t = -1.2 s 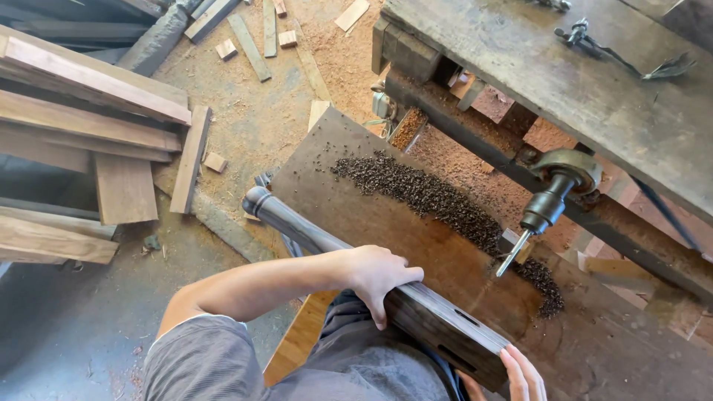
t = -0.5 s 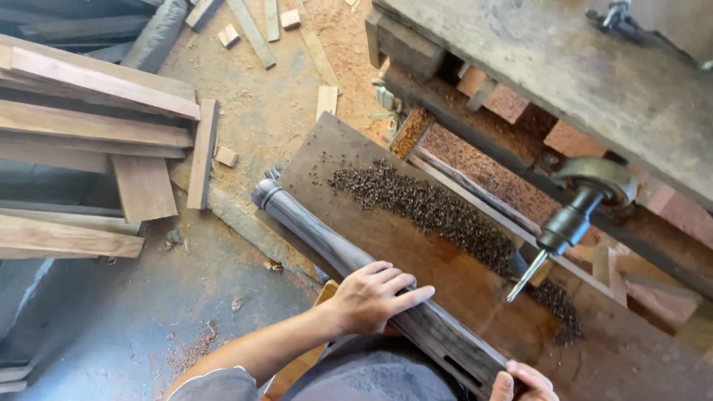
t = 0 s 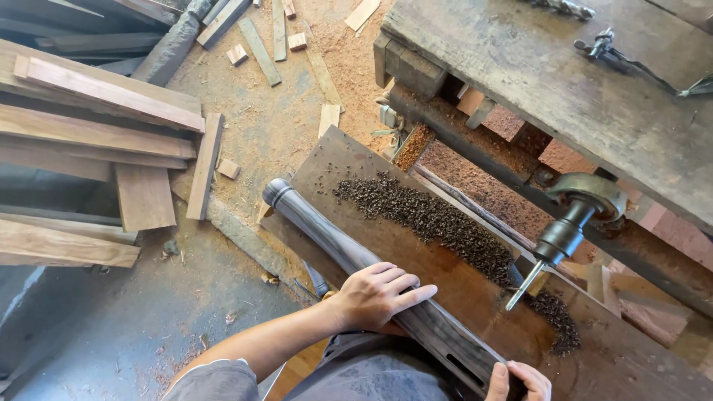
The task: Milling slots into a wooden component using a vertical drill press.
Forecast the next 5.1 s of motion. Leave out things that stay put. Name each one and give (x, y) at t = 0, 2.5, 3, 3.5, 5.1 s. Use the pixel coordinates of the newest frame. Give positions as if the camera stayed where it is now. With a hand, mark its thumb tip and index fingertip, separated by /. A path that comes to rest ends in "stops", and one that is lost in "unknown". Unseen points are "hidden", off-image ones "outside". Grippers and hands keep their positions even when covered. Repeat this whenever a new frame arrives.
dark turned wooden leg with slots: (388, 292) (372, 289) (372, 291) (389, 293) (404, 291)
left hand: (412, 334)/(435, 288) (411, 337)/(429, 289) (397, 351)/(434, 299) (396, 323)/(438, 294) (424, 314)/(460, 295)

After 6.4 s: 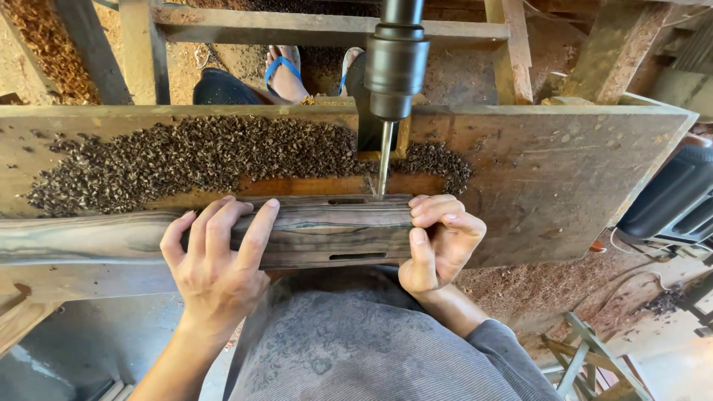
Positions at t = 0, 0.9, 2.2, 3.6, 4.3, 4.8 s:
left hand: (246, 245)/(273, 202) (245, 240)/(272, 201) (254, 240)/(275, 197) (259, 236)/(277, 194) stops
right hand: (419, 229)/(448, 216) (417, 226)/(444, 218) (417, 222)/(445, 216) (422, 219)/(449, 212) (425, 215)/(452, 210) (429, 215)/(455, 208)

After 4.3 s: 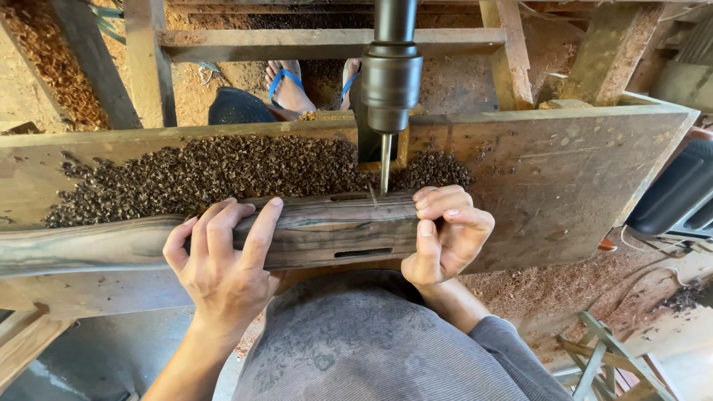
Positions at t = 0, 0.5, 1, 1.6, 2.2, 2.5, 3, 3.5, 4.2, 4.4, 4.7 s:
left hand: (269, 241)/(276, 201) (268, 245)/(275, 201) (255, 257)/(274, 210) (262, 252)/(282, 211) (264, 246)/(282, 211) (261, 245)/(281, 211) (262, 247)/(281, 210) (259, 245)/(279, 209) (259, 247)/(277, 207) (261, 245)/(279, 205) (269, 246)/(282, 205)
right hand: (425, 220)/(452, 215) (430, 220)/(455, 214) (419, 229)/(446, 221) (417, 235)/(448, 227) (419, 229)/(447, 225) (420, 228)/(448, 225) (421, 227)/(449, 224) (419, 226)/(447, 226) (422, 222)/(446, 223) (423, 221)/(448, 222) (430, 217)/(454, 215)

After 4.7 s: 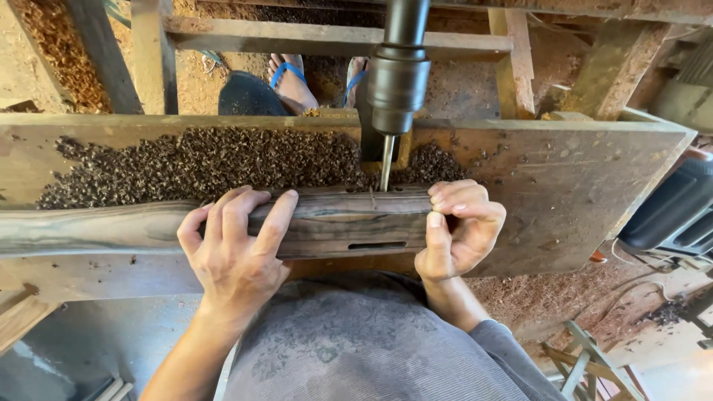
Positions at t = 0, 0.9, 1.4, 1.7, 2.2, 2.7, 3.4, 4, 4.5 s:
left hand: (275, 236)/(290, 194) (262, 243)/(284, 210) (265, 248)/(285, 209) stops
right hand: (436, 211)/(460, 209) (417, 229)/(443, 228) (420, 227)/(444, 227) (426, 224)/(450, 223) (413, 235)/(436, 228) (412, 226)/(437, 226) stops

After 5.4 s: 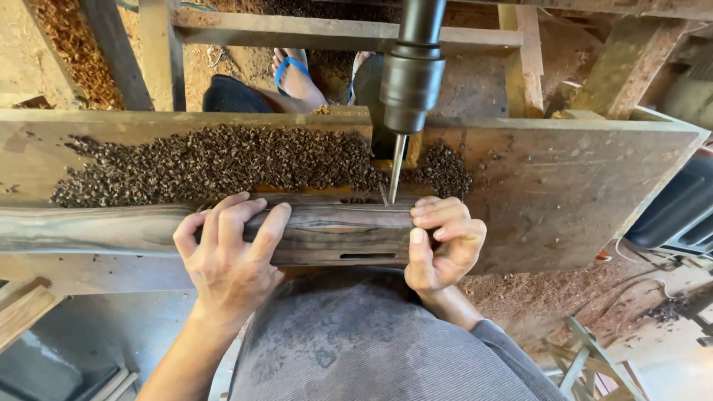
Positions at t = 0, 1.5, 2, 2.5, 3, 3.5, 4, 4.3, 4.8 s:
left hand: (271, 243)/(284, 203) (270, 235)/(293, 201) (275, 239)/(288, 202) (294, 228)/(311, 200) (295, 234)/(312, 200) (294, 233)/(309, 199) (289, 239)/(305, 208) stops
right hand: (419, 224)/(444, 228) (427, 227)/(449, 232) (427, 223)/(450, 229) (422, 228)/(442, 236) (424, 225)/(444, 234) (423, 222)/(441, 231) (413, 233)/(430, 242) (417, 230)/(435, 238) (416, 226)/(435, 233)

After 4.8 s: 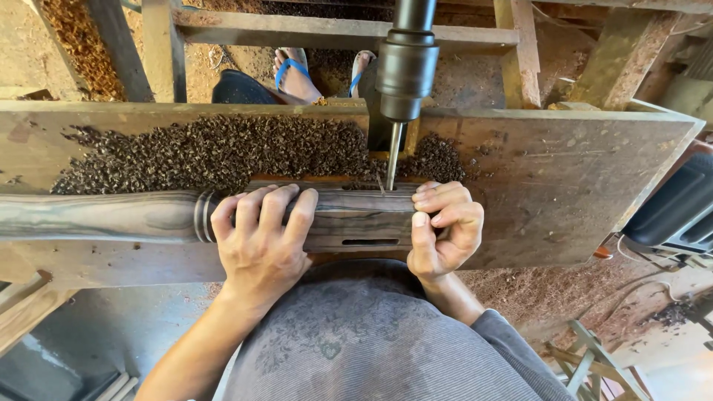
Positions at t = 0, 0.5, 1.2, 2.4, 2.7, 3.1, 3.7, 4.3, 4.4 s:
dark turned wooden leg with slots: (209, 216) (206, 218) (208, 216) (216, 208) (217, 209) (219, 207) (207, 264) (214, 300) (215, 304)
left hand: (296, 220)/(310, 189) (302, 224)/(310, 189) (301, 223)/(316, 190) (305, 217)/(319, 185) (308, 219)/(322, 184) (306, 217)/(319, 183) (306, 255)/(319, 240) (317, 300)/(328, 302) (315, 300)/(327, 303)
right hand: (421, 211)/(440, 217) (422, 209)/(442, 216) (427, 215)/(445, 222) (431, 207)/(451, 216) (436, 208)/(457, 215) (433, 205)/(452, 214) (409, 274)/(452, 231) (389, 310)/(423, 284) (389, 311)/(423, 286)

